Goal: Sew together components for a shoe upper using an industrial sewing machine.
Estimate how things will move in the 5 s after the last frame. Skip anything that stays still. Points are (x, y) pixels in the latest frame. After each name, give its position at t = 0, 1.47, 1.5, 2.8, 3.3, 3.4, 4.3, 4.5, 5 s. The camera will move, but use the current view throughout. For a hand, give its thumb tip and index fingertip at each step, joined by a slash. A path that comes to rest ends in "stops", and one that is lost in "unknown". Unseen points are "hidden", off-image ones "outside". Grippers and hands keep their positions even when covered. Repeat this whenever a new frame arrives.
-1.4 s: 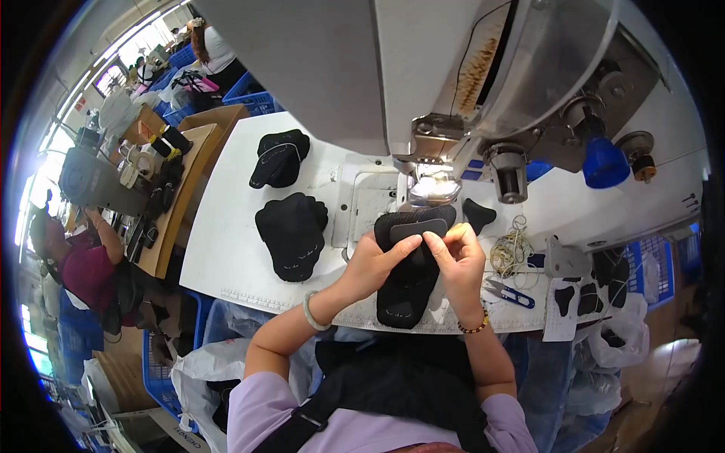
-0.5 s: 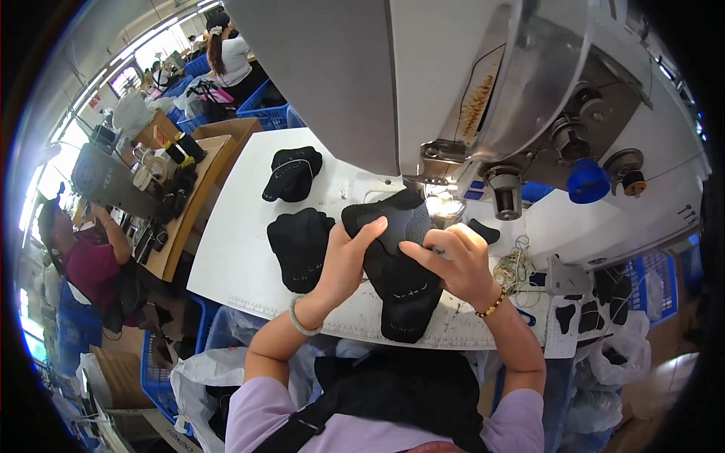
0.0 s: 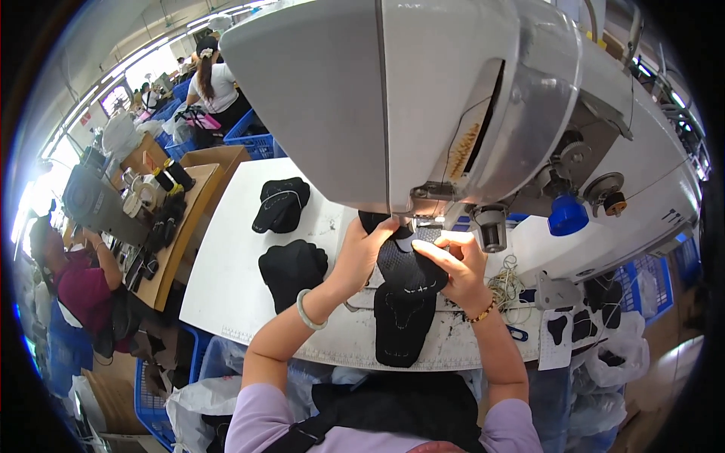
black T-shaped patch: (399, 238) (404, 240) (403, 241) (394, 231) (384, 233) (387, 232) (387, 249) (390, 250) (401, 251)
left hand: (393, 218)/(402, 217) (402, 231)/(403, 233) (403, 232)/(403, 233) (388, 225)/(395, 224) (392, 230)/(400, 230) (396, 229)/(402, 227) (391, 232)/(390, 218) (397, 236)/(397, 228) (402, 238)/(404, 234)
right hand: (423, 272)/(416, 244) (427, 272)/(416, 246) (426, 272)/(416, 245) (460, 253)/(443, 238) (452, 245)/(449, 233) (457, 241)/(452, 231) (463, 242)/(466, 232) (461, 244)/(463, 237) (456, 255)/(457, 248)

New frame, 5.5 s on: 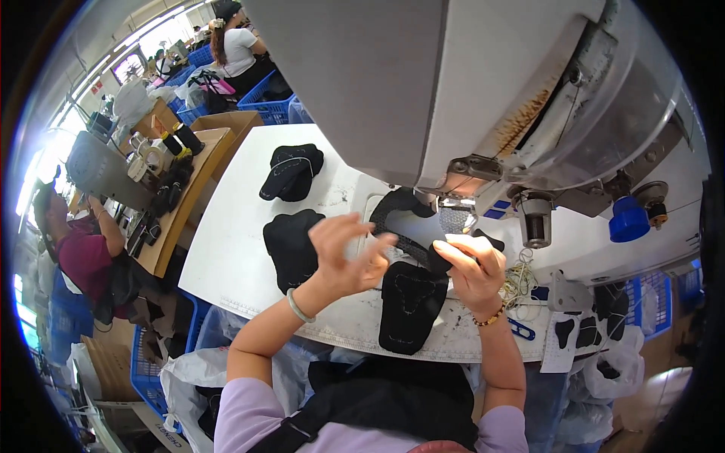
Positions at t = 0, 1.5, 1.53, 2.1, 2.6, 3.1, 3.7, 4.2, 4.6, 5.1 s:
black mesh shoe tongue panel: (417, 230) (433, 240) (432, 240) (426, 225) (430, 224) (428, 226) (437, 225) (413, 243) (423, 249) (427, 257)
black T-shaped patch: (412, 229) (433, 226) (432, 226) (425, 212) (428, 210) (428, 215) (437, 217) (406, 234) (423, 239) (431, 237)
left hand: (368, 241)/(374, 230) (409, 236)/(420, 223) (407, 234)/(419, 221) (401, 217)/(415, 210) (402, 215)/(413, 208) (395, 221)/(417, 213) (405, 240)/(430, 220) (390, 238)/(420, 216) (390, 250)/(423, 224) (399, 248)/(421, 221)
right hand: (448, 253)/(437, 245) (455, 249)/(446, 237) (454, 249)/(445, 238) (446, 236)/(448, 221) (449, 236)/(451, 222) (433, 247)/(434, 237) (444, 239)/(447, 225) (452, 238)/(454, 223) (429, 262)/(436, 254) (443, 263)/(442, 258)

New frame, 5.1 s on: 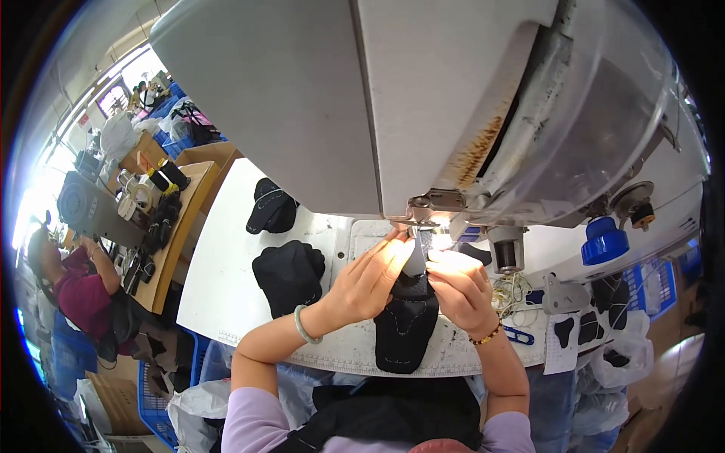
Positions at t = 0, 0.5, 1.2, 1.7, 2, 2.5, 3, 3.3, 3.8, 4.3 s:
black mesh shoe tongue panel: (412, 280) (405, 264) (397, 241) (385, 239) (384, 243) (392, 260) (399, 264) (405, 260) (416, 266) (416, 263)
black T-shaped patch: (415, 260) (409, 248) (404, 245) (397, 236) (399, 234) (398, 235) (394, 239) (393, 253) (394, 258) (397, 246)
left hand: (384, 274)/(402, 246) (375, 256)/(399, 228) (367, 227)/(374, 205) (394, 210)/(398, 191) (393, 216)/(397, 205) (393, 230)/(399, 223) (392, 239)/(401, 243) (398, 248)/(403, 245) (412, 260)/(414, 251) (408, 241)/(404, 234)
right hand: (430, 284)/(427, 280) (429, 272)/(421, 263) (422, 265)/(422, 251) (427, 260)/(426, 245) (427, 263)/(426, 247) (425, 264)/(426, 255) (426, 277)/(410, 267) (443, 271)/(423, 262) (461, 275)/(452, 260) (459, 271)/(453, 258)

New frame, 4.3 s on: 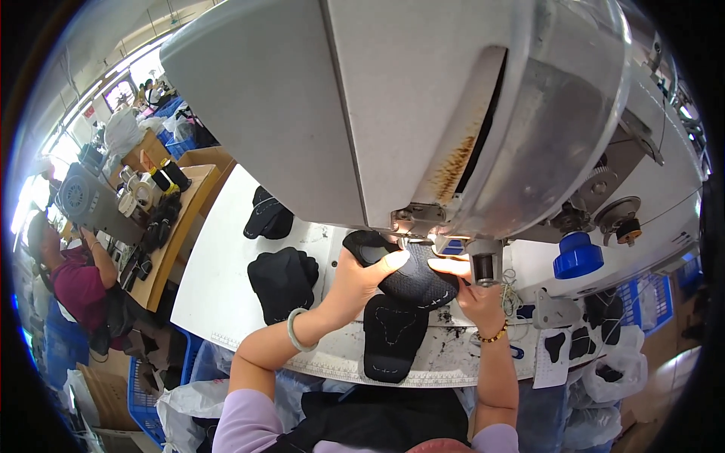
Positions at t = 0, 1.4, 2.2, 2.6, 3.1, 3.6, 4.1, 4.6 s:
black mesh shoe tongue panel: (406, 273) (376, 258) (349, 276) (277, 271) (280, 285) stops
black T-shaped patch: (389, 256) (370, 245) (347, 267) (274, 262) (280, 275) stops
black mesh shoe tongue panel: (394, 339) (394, 339) (394, 339) (394, 339) (394, 339) (393, 342) (398, 294) (397, 293)
black T-shaped patch: (463, 274) (463, 274) (466, 270) (464, 273) (452, 278) (405, 333) (400, 294) (398, 280)
left hand: (400, 251)/(395, 245) (374, 253)/(383, 247) (340, 287)/(342, 279) (259, 268)/(265, 281) (339, 305)/(323, 286) (388, 323)/(384, 310) (401, 292)/(409, 286) (399, 281)/(405, 280)
right hand: (450, 283)/(445, 270) (479, 245)/(483, 234) (474, 264)/(480, 255) (473, 269)/(482, 259) (467, 278)/(475, 277) (407, 338)/(413, 333) (415, 295)/(432, 290) (412, 280)/(431, 282)

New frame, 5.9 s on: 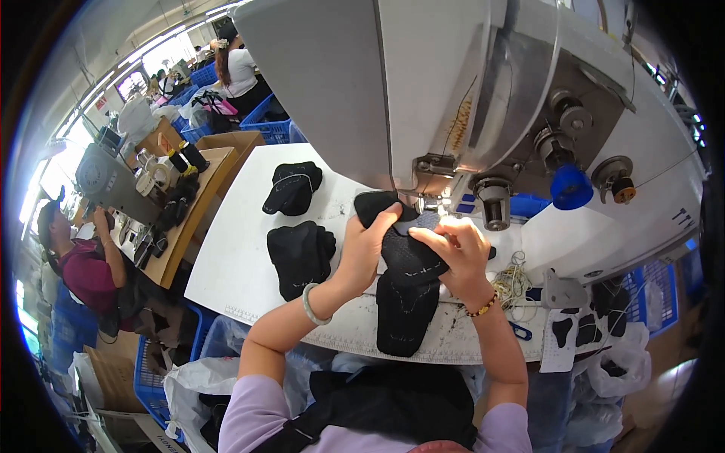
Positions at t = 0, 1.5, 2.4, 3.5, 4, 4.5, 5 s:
black mesh shoe tongue panel: (401, 240) (407, 242) (415, 237) (413, 234) (412, 235) (416, 234) (405, 235)
black T-shaped patch: (397, 221) (403, 223) (402, 221) (386, 229) (395, 237) (408, 238) (405, 235)
left hand: (393, 210)/(402, 209) (401, 212)/(405, 204) (402, 214)/(407, 208) (394, 210)/(397, 207) (399, 220)/(401, 207) (406, 221)/(410, 221) (381, 257)/(403, 257)
right hand: (422, 256)/(412, 234) (435, 259)/(422, 233) (463, 250)/(447, 231) (461, 217)/(466, 202) (471, 236)/(474, 223) (456, 248)/(462, 236) (443, 255)/(431, 245)

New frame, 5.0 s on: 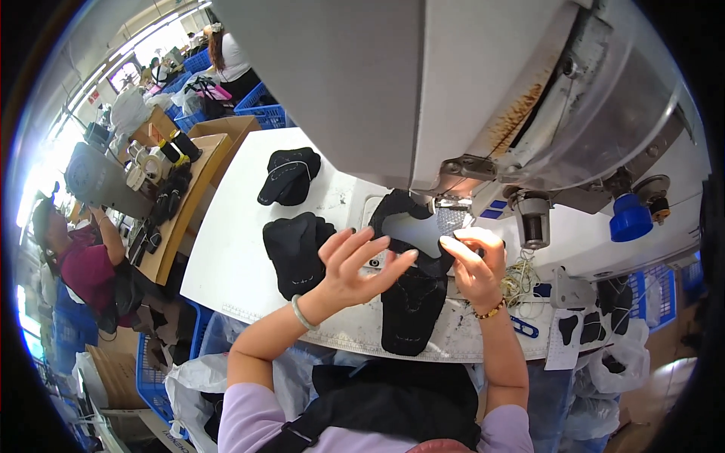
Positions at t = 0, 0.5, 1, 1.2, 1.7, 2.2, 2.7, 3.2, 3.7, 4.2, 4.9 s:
black mesh shoe tongue panel: (413, 231) (427, 237) (434, 245) (432, 244) (421, 232) (424, 227) (424, 228) (430, 225) (412, 247) (429, 255) (421, 245)
black T-shaped patch: (412, 230) (427, 229) (436, 233) (434, 230) (424, 217) (421, 214) (425, 218) (430, 218) (405, 240) (428, 244) (425, 228)
left hand: (387, 254)/(412, 256) (419, 256)/(426, 248) (416, 253)/(427, 241) (412, 248)/(423, 235) (394, 229)/(413, 216) (403, 216)/(412, 207) (395, 236)/(414, 221) (399, 241)/(410, 223) (388, 244)/(416, 224) (399, 265)/(426, 228) (396, 237)/(419, 216)
right hand: (452, 251)/(442, 243) (456, 253)/(447, 242) (461, 250)/(449, 241) (458, 246)/(447, 237) (443, 249)/(434, 231) (443, 242)/(442, 227) (430, 253)/(429, 241) (438, 247)/(438, 235) (444, 242)/(449, 229) (441, 273)/(440, 268) (439, 258)/(432, 247)

